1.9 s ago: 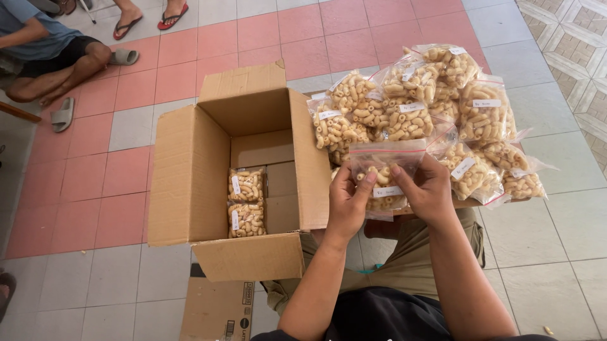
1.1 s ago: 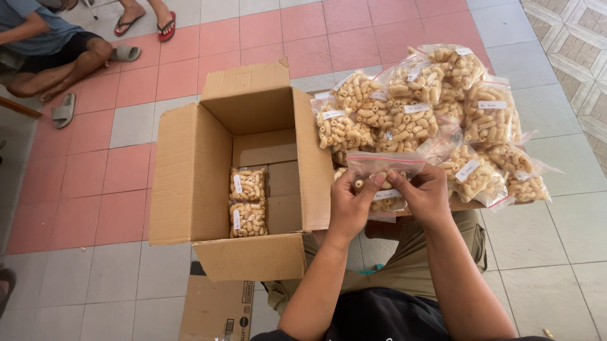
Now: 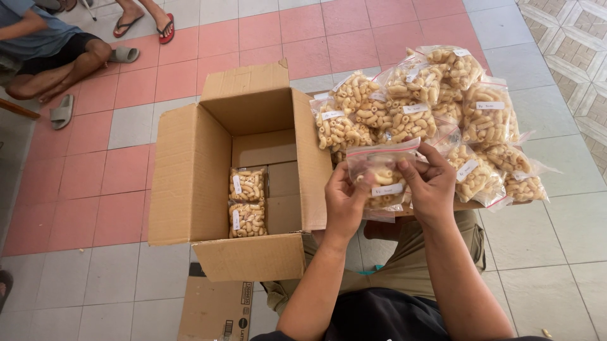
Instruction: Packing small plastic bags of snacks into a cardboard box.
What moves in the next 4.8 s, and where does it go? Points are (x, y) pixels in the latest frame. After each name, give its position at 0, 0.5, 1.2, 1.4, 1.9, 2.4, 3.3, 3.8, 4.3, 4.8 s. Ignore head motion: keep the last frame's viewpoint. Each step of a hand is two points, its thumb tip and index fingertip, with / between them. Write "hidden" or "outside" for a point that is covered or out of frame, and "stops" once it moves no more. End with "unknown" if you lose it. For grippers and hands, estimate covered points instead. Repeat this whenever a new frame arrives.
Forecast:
labelled clear bag of macaroni snacks: (384, 181) (389, 179) (381, 173) (384, 171) (380, 170) (379, 170) (380, 168) (381, 166) stops
left hand: (374, 173)/(372, 167) (395, 190)/(378, 168) (384, 181)/(351, 149) (387, 188)/(357, 150) (383, 182)/(366, 166) (384, 180)/(368, 167) (376, 176)/(368, 163) (386, 188)/(364, 159) stops
right hand: (405, 162)/(411, 141) (399, 179)/(395, 162) (379, 197)/(388, 152) (385, 192)/(396, 146) (389, 185)/(390, 168) (394, 177)/(394, 174) (391, 176)/(397, 156) (394, 184)/(399, 163) (393, 187)/(397, 160) (395, 184)/(400, 157)

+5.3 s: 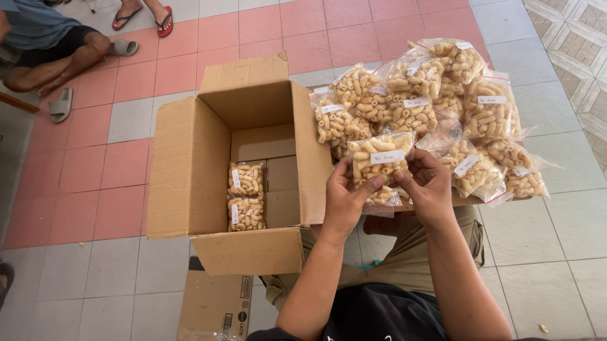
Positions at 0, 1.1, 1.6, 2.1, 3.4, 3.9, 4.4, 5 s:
labelled clear bag of macaroni snacks: (381, 160) (383, 156) (381, 156) (377, 154) (339, 149) (219, 135) (223, 147) (231, 151)
left hand: (385, 178)/(368, 157) (388, 179)/(372, 155) (381, 174)/(368, 154) (375, 174)/(361, 156) (334, 174)/(320, 153) (215, 173)/(194, 162) (226, 188)/(216, 179) (212, 184)/(207, 175)
right hand: (396, 173)/(401, 157) (394, 172)/(401, 147) (396, 170)/(406, 144) (388, 168)/(393, 150) (352, 164)/(356, 142) (234, 136)/(237, 116) (226, 143)/(233, 134) (233, 158)/(233, 140)

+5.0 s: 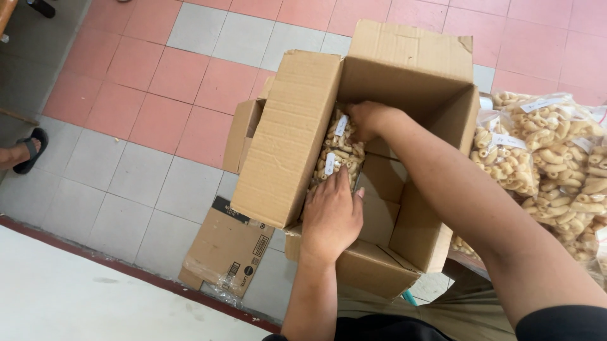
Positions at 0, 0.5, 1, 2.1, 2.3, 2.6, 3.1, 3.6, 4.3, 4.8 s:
labelled clear bag of macaroni snacks: (347, 132) (346, 131) (346, 130) (398, 154) stops
left hand: (358, 191)/(343, 169) (359, 189)/(341, 168) (357, 188)/(339, 169) outside outside/(592, 276) (584, 308)/(563, 273) (605, 319)/(578, 290) outside/(595, 250) outside/(596, 284) outside
right hand: (350, 143)/(353, 118) (356, 145)/(356, 117) (351, 144)/(355, 113) outside outside (541, 281)/(568, 251) (572, 267)/outside outside outside outside

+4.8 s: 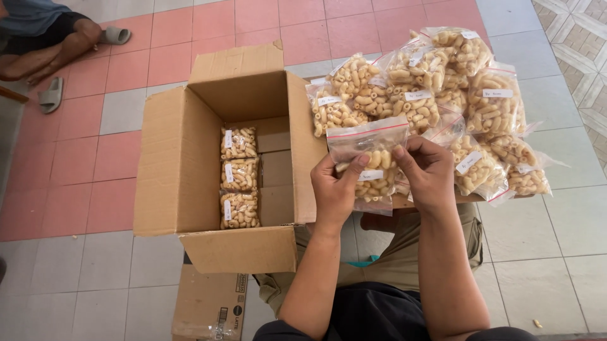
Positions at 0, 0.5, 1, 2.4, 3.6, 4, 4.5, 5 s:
labelled clear bag of macaroni snacks: (370, 169) (373, 178) (379, 179) (380, 174) (378, 171) (378, 175) (382, 165) (381, 162)
left hand: (370, 157)/(365, 158) (381, 162)/(379, 172) (392, 178)/(383, 169) (385, 175)/(379, 164) (388, 180)/(370, 157) (386, 183)/(348, 144) (380, 174)/(354, 141) (380, 172)/(362, 159)
right hand: (395, 149)/(398, 159) (382, 165)/(386, 160) (389, 161)/(392, 172) (389, 167)/(388, 161) (410, 168)/(412, 144) (389, 177)/(390, 152) (393, 172)/(402, 138) (381, 173)/(391, 152)

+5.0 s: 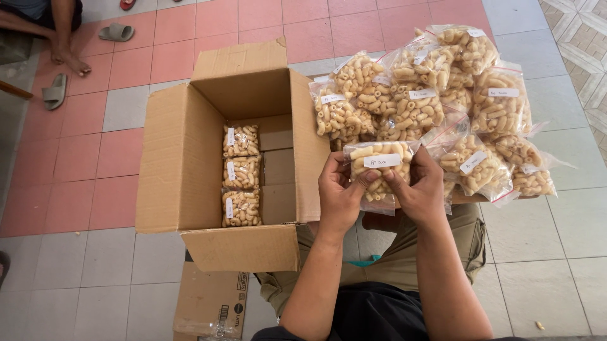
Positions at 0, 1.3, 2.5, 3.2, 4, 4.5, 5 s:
left hand: (380, 173)/(362, 160) (385, 174)/(376, 158) (384, 183)/(365, 151) (385, 182)/(370, 161) (382, 176)/(370, 156) (378, 174)/(368, 156) (377, 172)/(366, 161)
right hand: (381, 173)/(390, 153) (415, 154)/(399, 171) (407, 159)/(396, 157) (398, 162)/(402, 136) (395, 163)/(395, 149) (386, 174)/(399, 138) (387, 170)/(396, 150)

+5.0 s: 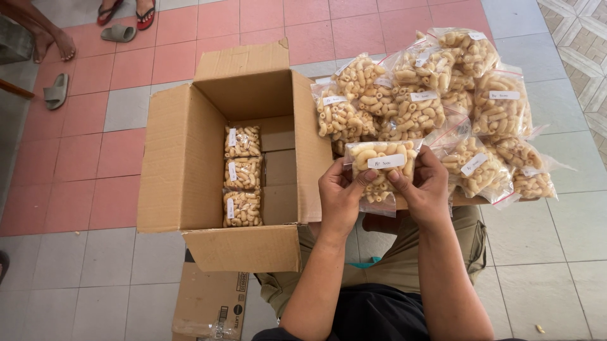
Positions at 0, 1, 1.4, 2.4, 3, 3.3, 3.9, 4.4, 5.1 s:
labelled clear bag of macaroni snacks: (382, 166) (347, 158) (272, 159) (271, 202) stops
left hand: (379, 173)/(369, 162) (338, 179)/(322, 159) (211, 184)/(218, 186) (191, 171)/(193, 163) (190, 173)/(194, 162) (191, 171)/(194, 163) (194, 182)/(194, 163) (264, 175)/(266, 151) (346, 175)/(337, 152)
right hand: (389, 171)/(398, 151) (348, 160)/(359, 139) (264, 164)/(272, 141) (255, 201)/(260, 178) (269, 185)/(269, 182) (275, 189)/(280, 188) (242, 178)/(253, 172) (315, 147)/(310, 133) (355, 108)/(334, 81)

